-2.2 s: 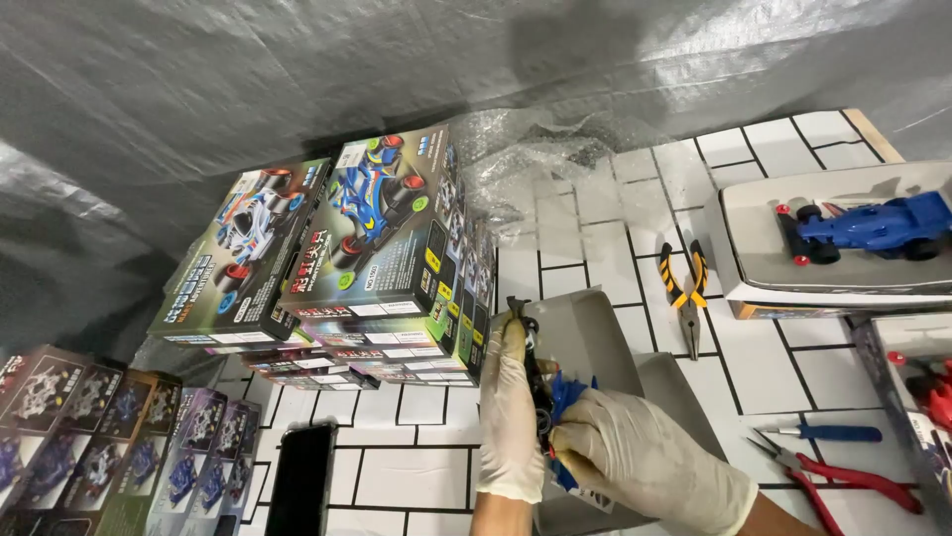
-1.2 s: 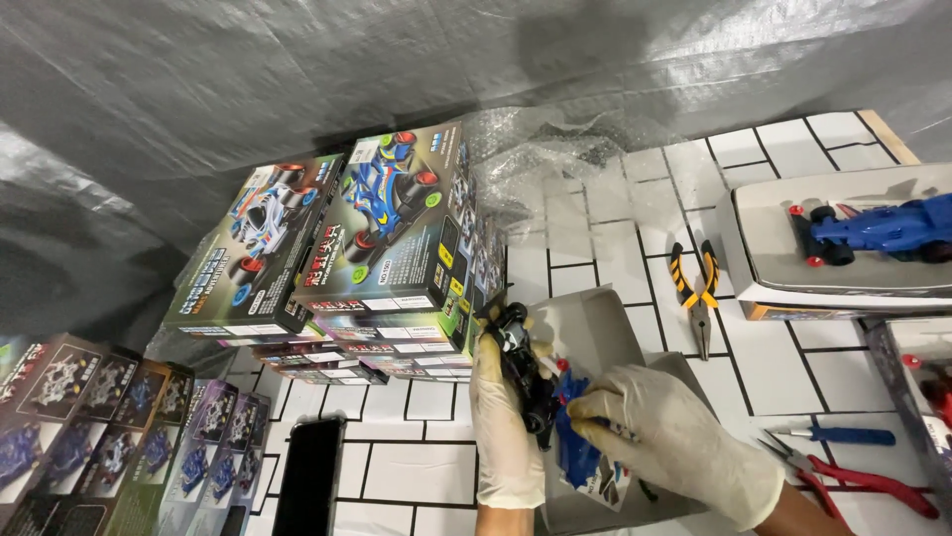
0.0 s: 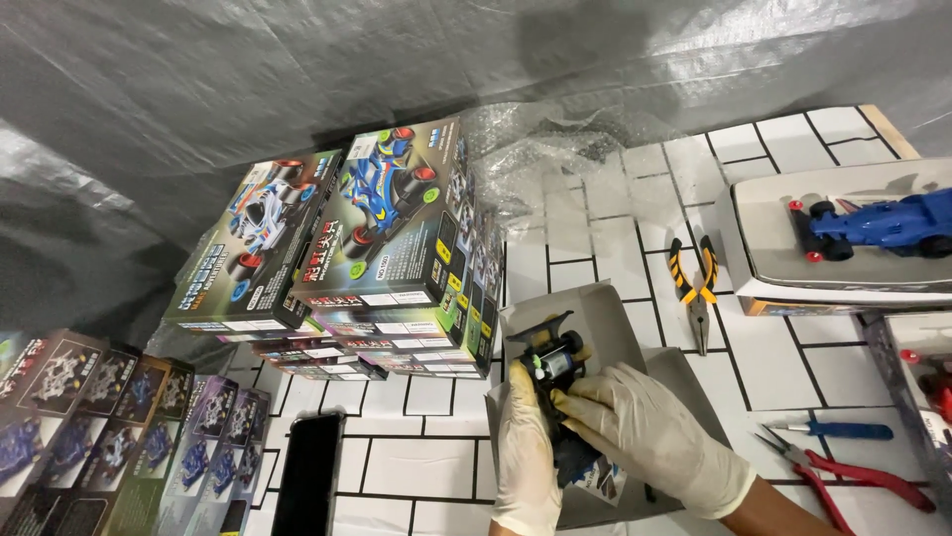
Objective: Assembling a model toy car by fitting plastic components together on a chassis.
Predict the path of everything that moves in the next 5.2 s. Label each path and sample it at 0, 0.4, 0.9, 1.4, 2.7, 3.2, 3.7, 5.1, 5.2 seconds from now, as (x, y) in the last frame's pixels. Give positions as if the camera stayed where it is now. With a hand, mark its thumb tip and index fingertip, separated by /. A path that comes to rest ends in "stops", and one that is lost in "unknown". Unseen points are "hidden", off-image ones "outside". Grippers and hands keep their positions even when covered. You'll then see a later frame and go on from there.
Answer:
black toy car chassis: (559, 395) (546, 404) (567, 411) (569, 410) (567, 412) (585, 414) (585, 437) (571, 409) (570, 409)
small silver and blue motor: (556, 363) (531, 365) (559, 389) hidden (581, 374) (594, 351) (616, 347) hidden hidden
left hand: (512, 369)/(532, 352) (484, 371)/(534, 350) (533, 410)/(535, 397) (557, 414)/(545, 358) (506, 429)/(517, 415) (546, 359)/(535, 345) (550, 396)/(558, 355) (529, 375)/(534, 353) (531, 378)/(536, 356)
right hand: (567, 419)/(560, 399) (584, 396)/(582, 371) (559, 417)/(567, 370) (567, 414)/(570, 370) (599, 370)/(571, 357) (606, 358)/(599, 334) (629, 341)/(605, 339) (572, 406)/(580, 370) (575, 404)/(582, 368)

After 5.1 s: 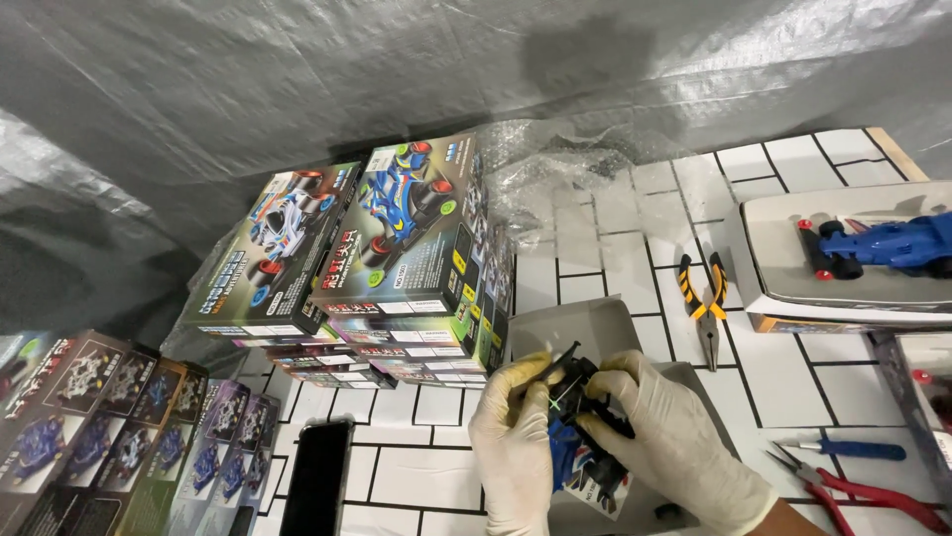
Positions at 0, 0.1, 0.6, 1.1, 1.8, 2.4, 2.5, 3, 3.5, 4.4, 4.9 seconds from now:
black toy car chassis: (583, 420) (582, 420) (583, 427) (585, 447) (577, 450) (575, 446) (575, 447) (579, 449) (581, 452) (569, 417) (563, 418)
left hand: (542, 385)/(548, 363) (544, 387)/(550, 365) (543, 389)/(552, 369) (539, 395)/(556, 377) (528, 393)/(539, 380) (529, 397)/(543, 384) (531, 396)/(545, 383) (533, 396)/(548, 384) (540, 401)/(560, 380) (565, 432)/(553, 395) (561, 426)/(537, 399)
right hand: (584, 417)/(592, 381) (586, 415)/(594, 380) (584, 424)/(578, 399) (597, 418)/(593, 405) (585, 429)/(565, 406) (581, 431)/(565, 402) (580, 430)/(565, 403) (579, 431)/(576, 414) (585, 431)/(584, 429) (580, 419)/(581, 406) (586, 423)/(576, 400)

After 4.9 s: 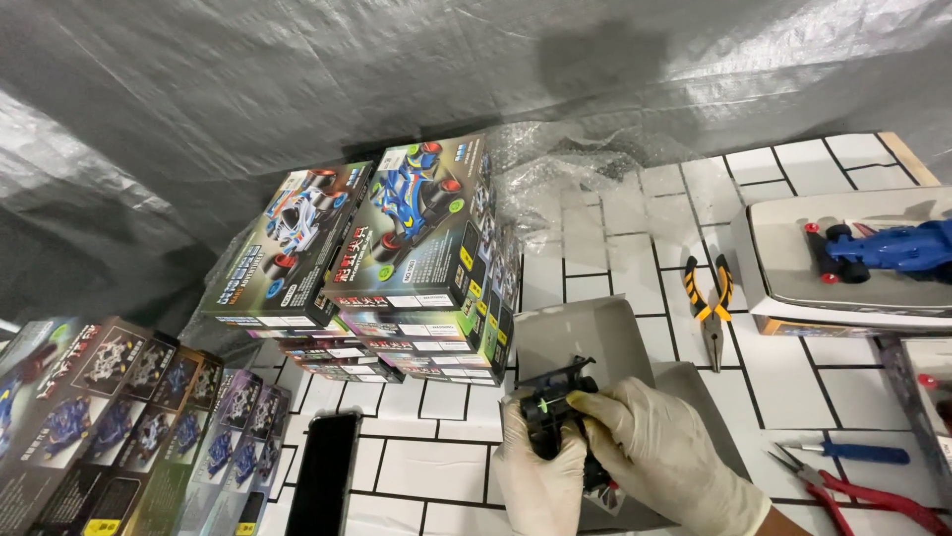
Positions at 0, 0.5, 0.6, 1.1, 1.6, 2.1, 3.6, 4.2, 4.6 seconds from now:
blue-hub wheel with metal axle: (544, 439) (552, 444) (555, 445) (556, 447) (552, 447) (560, 452) (554, 455) (552, 452) (551, 446)
left hand: (566, 422)/(543, 394) (569, 429)/(534, 395) (570, 430)/(526, 394) (570, 431)/(522, 392) (566, 433)/(530, 398) (571, 436)/(546, 425) (567, 436)/(543, 402) (563, 434)/(526, 396) (562, 424)/(524, 384)
right hand: (591, 419)/(581, 396) (581, 424)/(578, 402) (582, 421)/(580, 402) (583, 419)/(583, 404) (586, 425)/(576, 408) (589, 423)/(589, 407) (587, 422)/(580, 403) (584, 426)/(587, 412) (585, 433)/(580, 416)

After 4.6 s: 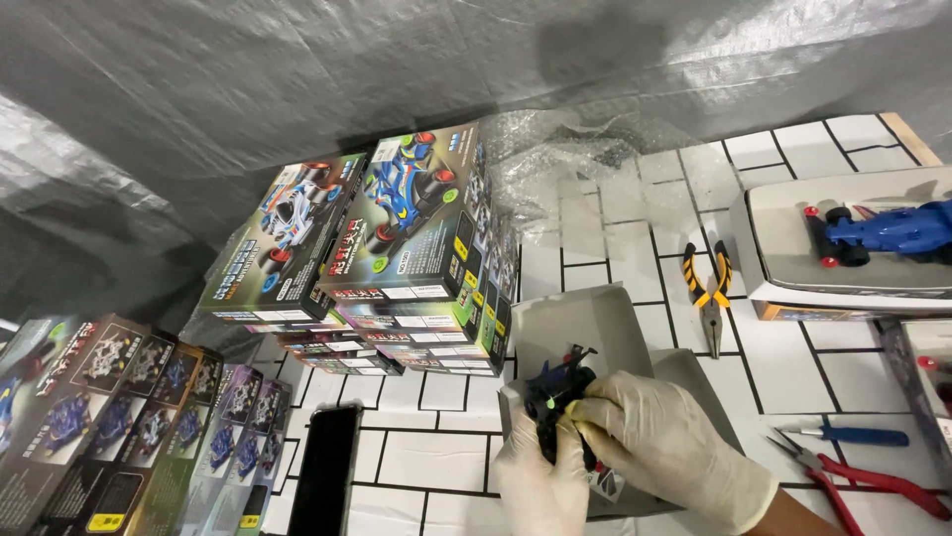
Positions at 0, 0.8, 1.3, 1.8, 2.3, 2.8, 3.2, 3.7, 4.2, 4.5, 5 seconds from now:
black toy car chassis: (565, 405) (578, 420) (585, 435) (590, 440) (576, 448) (586, 417) (596, 411) (597, 415) (609, 418) (624, 414) (632, 418)
blue-hub wheel with metal axle: (547, 436) (538, 413) (537, 421) (540, 430) (517, 443) (534, 404) (539, 397) (537, 403) (541, 404) (532, 420) (525, 444)
left hand: (559, 415)/(520, 375) (569, 409)/(560, 379) (571, 405)/(565, 392) (568, 411)/(565, 402) (531, 412)/(530, 399) (563, 386)/(568, 376) (567, 394)/(560, 384) (570, 393)/(549, 385) (571, 403)/(556, 388) (549, 416)/(574, 396) (549, 444)/(565, 410)
right hand: (582, 423)/(576, 406) (599, 384)/(591, 340) (584, 392)/(570, 379) (589, 394)/(580, 390) (655, 333)/(629, 323) (588, 378)/(581, 370) (596, 370)/(610, 386) (594, 373)/(602, 386) (598, 377)/(608, 395) (613, 369)/(613, 380) (614, 379)/(615, 382)

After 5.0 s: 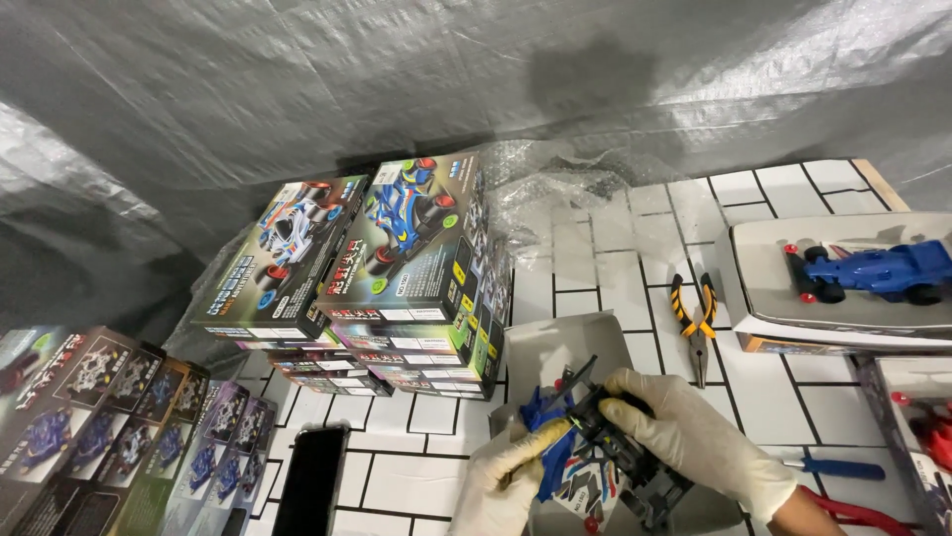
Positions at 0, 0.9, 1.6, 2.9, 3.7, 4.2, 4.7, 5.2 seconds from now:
black toy car chassis: (622, 444) (629, 450) (624, 436) (569, 494) stops
blue-hub wheel with metal axle: (515, 467) (523, 470) (528, 462) (531, 482) hidden hidden hidden (531, 468)
left hand: (538, 468)/(555, 435) (550, 437)/(530, 427) (540, 456)/(544, 425) (549, 477)/(519, 420) (580, 483)/(553, 470) (534, 468)/(509, 462) (550, 457)/(555, 468) (553, 462)/(527, 432)
right hand: (604, 405)/(604, 408) (599, 408)/(597, 415) (596, 403)/(597, 407) (570, 453)/(538, 412) (594, 481)/(573, 480) (633, 382)/(613, 381) (591, 344)/(552, 336) (530, 463)/(530, 447)

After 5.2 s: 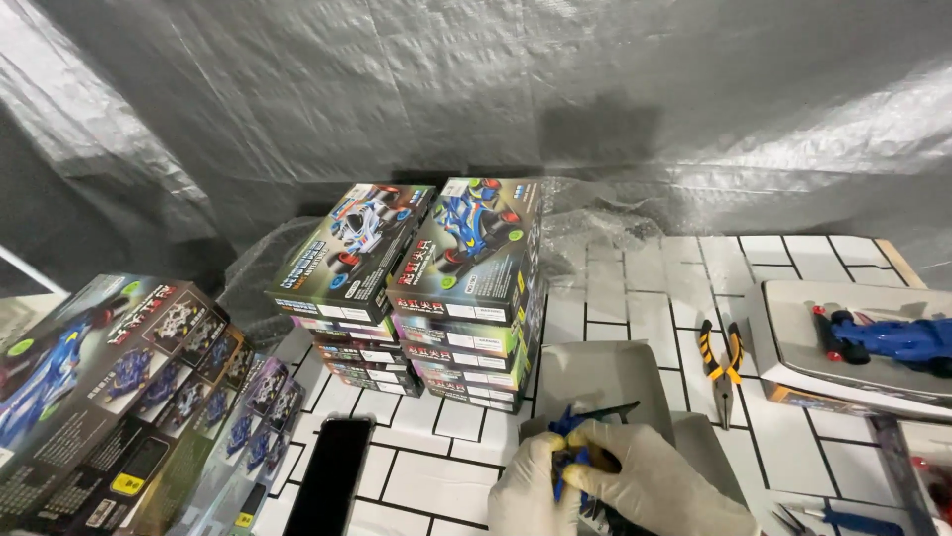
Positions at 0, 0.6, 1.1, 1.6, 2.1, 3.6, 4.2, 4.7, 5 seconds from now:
blue-hub wheel with metal axle: (558, 476) (558, 481) (556, 483) (555, 475) (564, 479) (584, 457) (564, 447) (571, 439) (577, 432)
left hand: (580, 473)/(557, 441) (575, 463)/(571, 454) (572, 468)/(565, 456) (570, 468)/(569, 452) (583, 468)/(576, 454) (606, 439)/(596, 418) (589, 433)/(584, 428) (596, 419)/(596, 423) (600, 410)/(600, 412)
right hand: (564, 467)/(562, 454) (588, 452)/(576, 440) (590, 459)/(576, 432) (588, 449)/(581, 431) (595, 452)/(590, 434) (621, 412)/(591, 392) (606, 435)/(598, 405) (610, 428)/(603, 405) (614, 419)/(614, 400)

